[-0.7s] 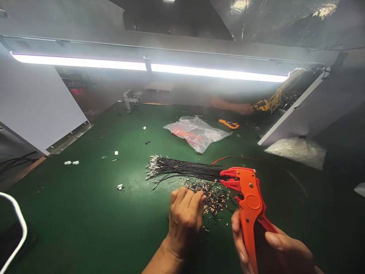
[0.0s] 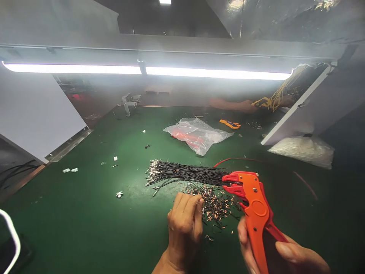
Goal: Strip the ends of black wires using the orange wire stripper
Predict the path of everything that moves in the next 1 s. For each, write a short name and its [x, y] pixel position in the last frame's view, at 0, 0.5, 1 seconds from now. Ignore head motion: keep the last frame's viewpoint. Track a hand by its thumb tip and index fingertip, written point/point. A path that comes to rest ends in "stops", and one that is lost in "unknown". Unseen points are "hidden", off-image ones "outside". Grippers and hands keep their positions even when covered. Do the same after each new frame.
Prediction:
orange wire stripper: [255, 207] [249, 214] [268, 208]
black wire with metal terminal: hidden [173, 186] [193, 194]
left hand: [196, 202]/[204, 203] [180, 182]/[176, 184] [209, 202]/[204, 214]
right hand: [279, 246]/[245, 242] [272, 257]/[240, 252] [275, 250]/[237, 227]

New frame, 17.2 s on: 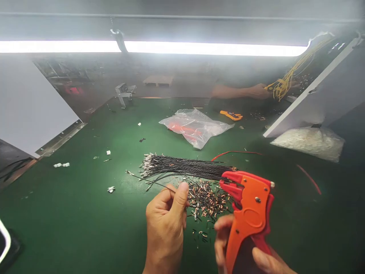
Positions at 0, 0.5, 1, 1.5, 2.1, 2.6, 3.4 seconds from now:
orange wire stripper: [251, 213] [267, 211] [264, 215] [262, 208] [267, 207] [276, 200] [258, 209]
black wire with metal terminal: [161, 185] [191, 192] [189, 195] [183, 201] [196, 221] hidden hidden
left hand: [189, 184]/[185, 210] [212, 193]/[207, 218] [207, 195]/[201, 220] [213, 197]/[214, 207] [220, 217]/[223, 232] [218, 215]/[225, 214] [202, 207]/[209, 200]
right hand: [257, 245]/[221, 219] [267, 250]/[224, 221] [258, 253]/[232, 243] [255, 237]/[227, 213] [262, 236]/[228, 194] [270, 226]/[230, 194] outside/[227, 222]

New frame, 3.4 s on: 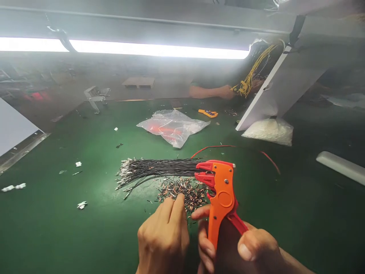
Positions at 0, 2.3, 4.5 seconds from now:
orange wire stripper: [222, 198] [217, 195] [204, 234]
left hand: [176, 206]/[182, 198] [187, 216]/[192, 205] [156, 198]/[152, 215]
right hand: [248, 261]/[197, 216] [223, 219]/[207, 223] outside/[196, 272]

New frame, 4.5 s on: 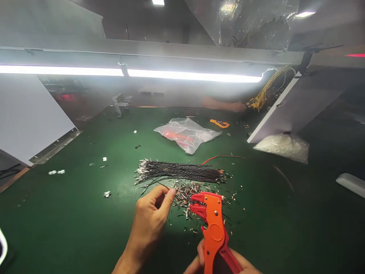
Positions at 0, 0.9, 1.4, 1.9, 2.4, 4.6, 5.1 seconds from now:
orange wire stripper: [214, 230] [227, 214] [234, 204] [226, 221] [222, 217] hidden [220, 236]
black wire with metal terminal: [161, 185] [151, 186] [170, 198] [183, 210] [152, 194] [160, 197] [158, 197]
left hand: [176, 191]/[171, 206] [158, 187]/[161, 191] [182, 202]/[184, 208] [198, 218]/[199, 221] [164, 194]/[165, 191] [174, 194]/[176, 206] [176, 197]/[174, 212]

